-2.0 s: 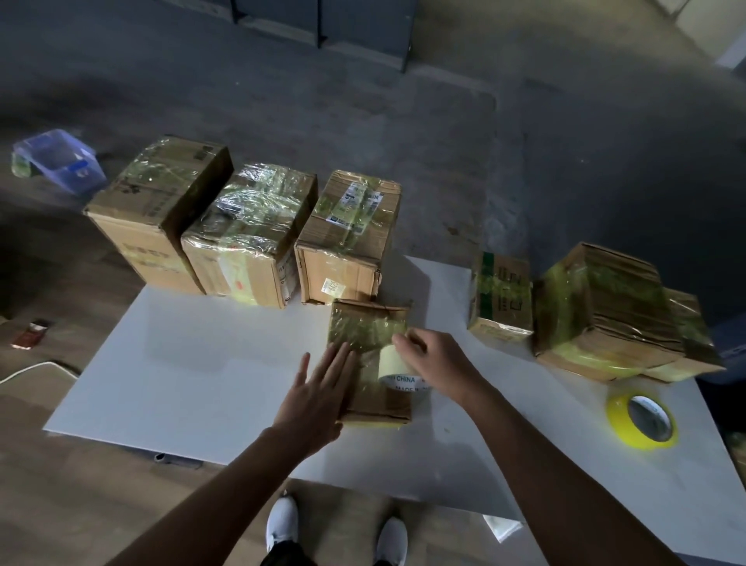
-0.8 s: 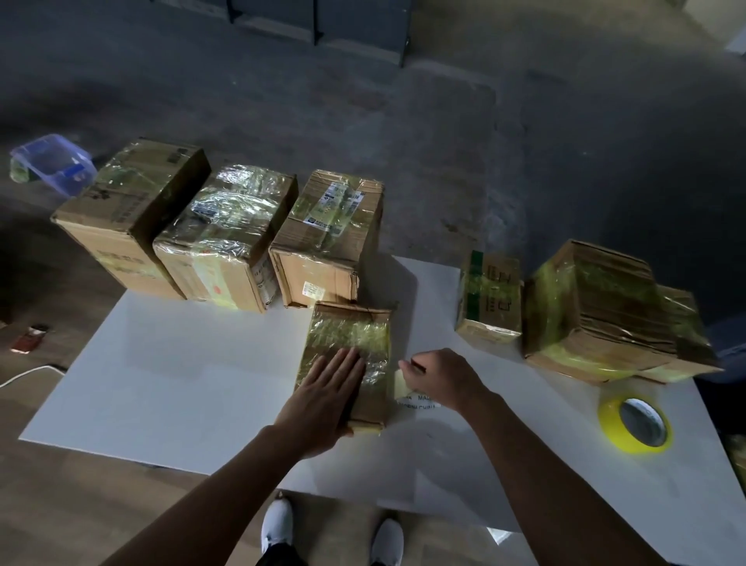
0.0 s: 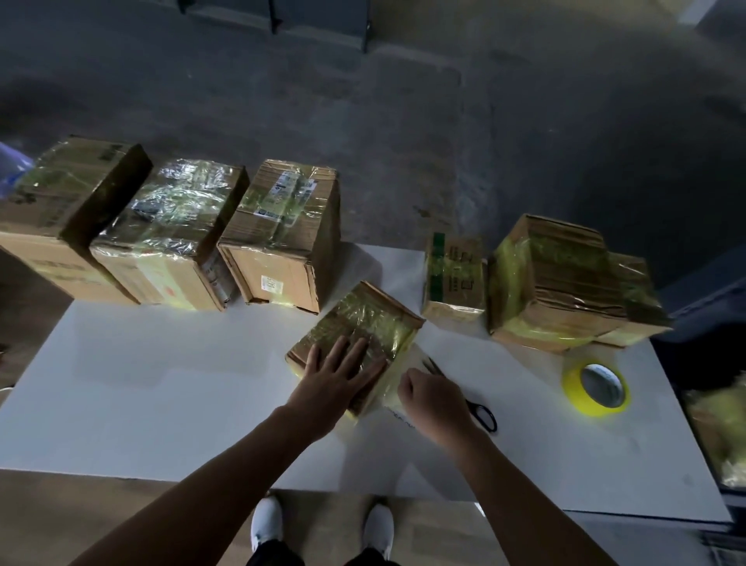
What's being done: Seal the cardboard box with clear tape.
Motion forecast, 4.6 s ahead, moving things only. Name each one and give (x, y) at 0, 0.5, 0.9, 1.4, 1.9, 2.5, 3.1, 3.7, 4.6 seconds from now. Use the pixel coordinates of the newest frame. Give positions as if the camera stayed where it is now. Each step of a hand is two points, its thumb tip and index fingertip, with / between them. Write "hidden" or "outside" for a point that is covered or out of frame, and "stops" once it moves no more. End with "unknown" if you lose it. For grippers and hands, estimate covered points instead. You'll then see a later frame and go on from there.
small flat cardboard box: (356, 344) (359, 336) (360, 333) (367, 332) stops
clear tape roll: (399, 399) (384, 425) (404, 426) (404, 426) (404, 426) (355, 416) (360, 418) (357, 410) (349, 404)
black-handled scissors: (463, 399) (463, 399) (454, 389) (464, 397) (450, 387) (409, 380) (424, 390) (427, 379) (395, 373)
left hand: (341, 401)/(382, 352) (338, 402)/(382, 344) (357, 397)/(379, 342) (329, 376)/(375, 339) (324, 373)/(346, 328) (361, 397)/(334, 369) (354, 400)/(333, 373) (357, 402)/(333, 379) (355, 405)/(338, 375)
right hand: (407, 374)/(414, 391) (394, 373)/(404, 400) (452, 394)/(455, 388) (464, 414)/(474, 400) (440, 409)/(443, 388) (417, 390)/(407, 370) (424, 405)/(417, 385) (433, 395)/(423, 378) (398, 384)/(400, 377)

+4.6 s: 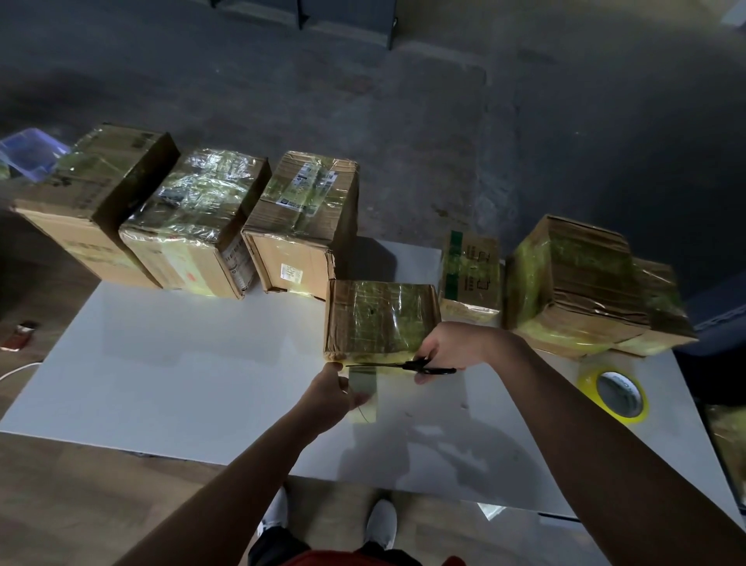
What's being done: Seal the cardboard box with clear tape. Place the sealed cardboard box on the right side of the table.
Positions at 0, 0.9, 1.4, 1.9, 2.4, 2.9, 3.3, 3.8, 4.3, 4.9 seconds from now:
small flat cardboard box: (382, 322) (382, 322) (382, 322) (382, 322) (382, 322) (382, 322) (382, 322) (386, 323) (372, 331) (356, 338)
clear tape roll: (361, 394) (362, 392) (362, 401) (394, 425) (422, 441) (435, 432) (445, 416) stops
black-handled scissors: (408, 366) (412, 366) (417, 371) (444, 406) (477, 436) (494, 420) (477, 418) (478, 426) stops
left hand: (366, 398)/(350, 367) (367, 397)/(349, 367) (371, 403)/(352, 361) (400, 414)/(384, 399) (424, 422)/(410, 420) (427, 413)/(414, 398) (420, 404)/(417, 392) (367, 365)/(383, 343) (378, 401)/(390, 375) (329, 334)/(325, 308)
right hand: (410, 379)/(412, 373) (418, 381)/(415, 373) (426, 387)/(422, 375) (448, 425)/(449, 414) (477, 452)/(477, 442) (492, 439)/(507, 428) (480, 437)/(495, 413) (464, 362)/(468, 353) (432, 343)/(440, 349) (365, 340)/(413, 303)

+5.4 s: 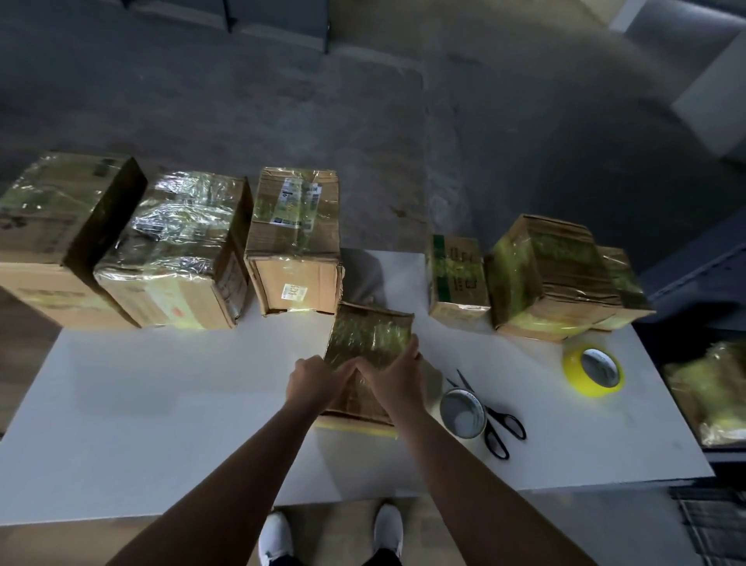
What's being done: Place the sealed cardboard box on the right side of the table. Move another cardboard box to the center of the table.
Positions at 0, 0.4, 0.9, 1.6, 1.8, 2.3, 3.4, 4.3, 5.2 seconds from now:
small flat cardboard box: (366, 364) (369, 366) (377, 347) (392, 291) (398, 274) (408, 270) stops
cardboard box with white labels: (295, 240) (295, 240) (295, 240) (295, 240) (295, 240) (295, 240) (329, 306) (331, 377) (306, 363)
left hand: (356, 357)/(325, 379) (351, 357)/(341, 379) (371, 342)/(361, 360) (386, 319)/(365, 299) (392, 313)/(377, 292) (382, 279)/(375, 254) (307, 294)/(281, 317) (316, 389)/(301, 353) (258, 359)/(256, 375)
right hand: (355, 358)/(417, 331) (386, 353)/(400, 360) (389, 340)/(403, 350) (427, 294)/(429, 290) (435, 284)/(430, 273) (403, 266)/(402, 249) (350, 289)/(369, 290) (381, 359)/(384, 376) (321, 362)/(350, 329)

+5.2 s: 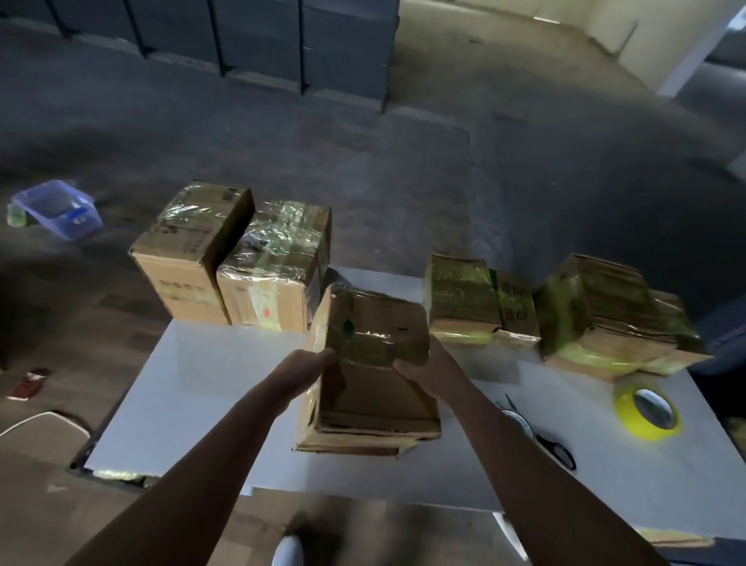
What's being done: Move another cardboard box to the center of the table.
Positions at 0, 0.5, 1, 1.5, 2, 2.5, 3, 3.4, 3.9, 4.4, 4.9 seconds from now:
cardboard box with white labels: (369, 368) (363, 377) (376, 360) (371, 360) (392, 361) (381, 359) (371, 354) (376, 360) (376, 373) (381, 374) (383, 373)
left hand: (338, 353)/(332, 369) (333, 357)/(324, 384) (339, 348)/(333, 364) (372, 326)/(360, 355) (361, 353)/(366, 361) (336, 356)/(348, 365) (377, 315)/(353, 352) (363, 347)/(359, 356) (362, 360)/(338, 373) (366, 393)/(372, 367) (367, 385)/(369, 365)
right hand: (390, 362)/(412, 339) (403, 348)/(413, 351) (415, 339)/(418, 333) (397, 342)/(409, 348) (417, 343)/(436, 327) (434, 327)/(424, 333) (384, 338)/(396, 327) (408, 347)/(422, 335) (400, 354)/(418, 335) (399, 354)/(424, 335) (399, 355)/(423, 340)

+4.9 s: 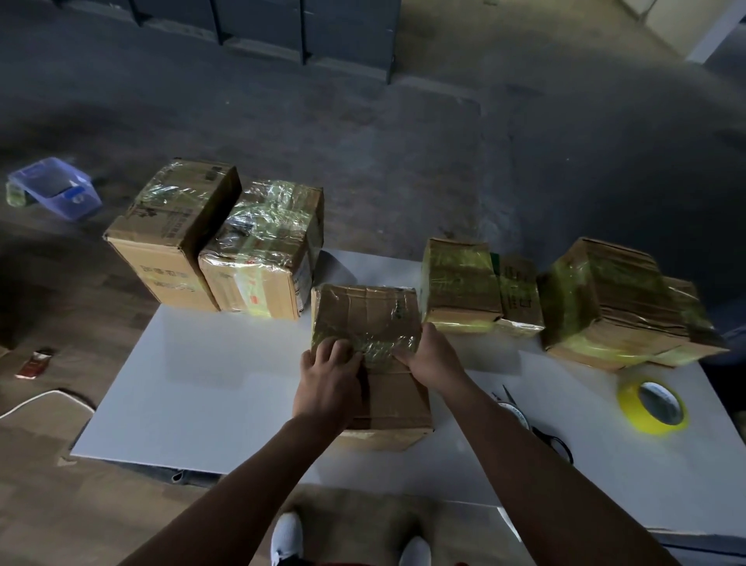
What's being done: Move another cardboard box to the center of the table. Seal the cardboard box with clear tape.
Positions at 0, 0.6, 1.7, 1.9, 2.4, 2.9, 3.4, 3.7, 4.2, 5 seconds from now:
clear tape roll: (513, 418) (513, 418) (485, 343) (460, 335) (409, 345) (364, 325) (351, 331) (345, 330) (326, 330) (323, 335)
left hand: (354, 377)/(357, 356) (446, 405)/(454, 395) (459, 357)/(434, 334) (429, 346)/(407, 318) (381, 330)/(389, 316) (338, 311)/(341, 325) (333, 323)/(338, 336) (313, 328)/(315, 339) (291, 338)/(292, 342) (310, 340)/(317, 353)
right hand: (389, 345)/(416, 330) (456, 364)/(454, 384) (492, 336)/(496, 334) (467, 322)/(467, 316) (418, 315)/(418, 315) (392, 297)/(391, 321) (379, 301)/(383, 332) (359, 296)/(374, 328) (332, 294)/(359, 323) (327, 301)/(354, 328)

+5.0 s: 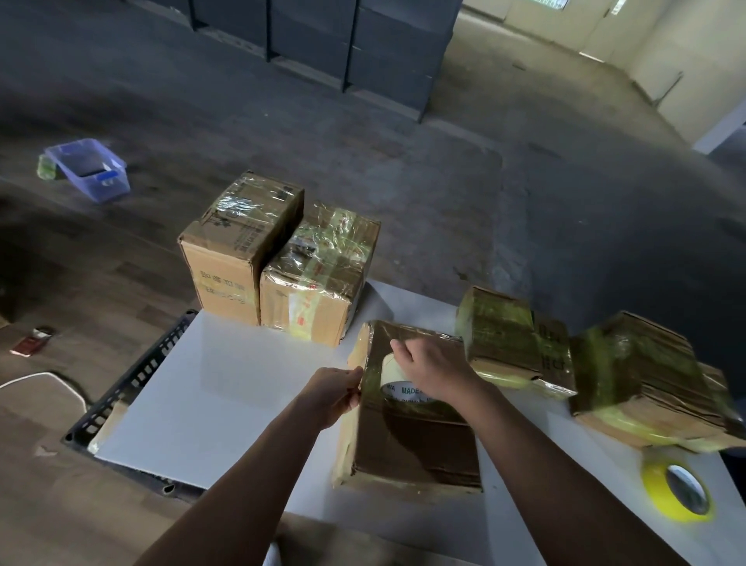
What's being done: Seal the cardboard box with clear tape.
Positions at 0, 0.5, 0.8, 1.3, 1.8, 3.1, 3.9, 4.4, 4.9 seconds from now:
clear tape roll: (404, 379) (406, 380) (412, 380) (449, 392) (450, 392) (491, 400) (495, 419) (497, 405) (482, 363)
cardboard box with white labels: (408, 408) (408, 408) (415, 411) (424, 414) (425, 413) (415, 407) (412, 405) (414, 399) (465, 393)
left hand: (360, 373)/(363, 387) (358, 362)/(356, 374) (376, 365)/(364, 370) (392, 386)/(395, 363) (428, 421)/(406, 375) (480, 437)/(455, 381) (487, 467)/(486, 418) (481, 456)/(482, 412) (476, 462)/(462, 416)
right hand: (392, 339)/(416, 372) (400, 343)/(415, 370) (412, 355)/(422, 379) (437, 355)/(466, 376) (445, 362)/(470, 390) (495, 371)/(503, 400) (495, 392)/(499, 412) (499, 381)/(519, 408) (492, 328)/(489, 351)

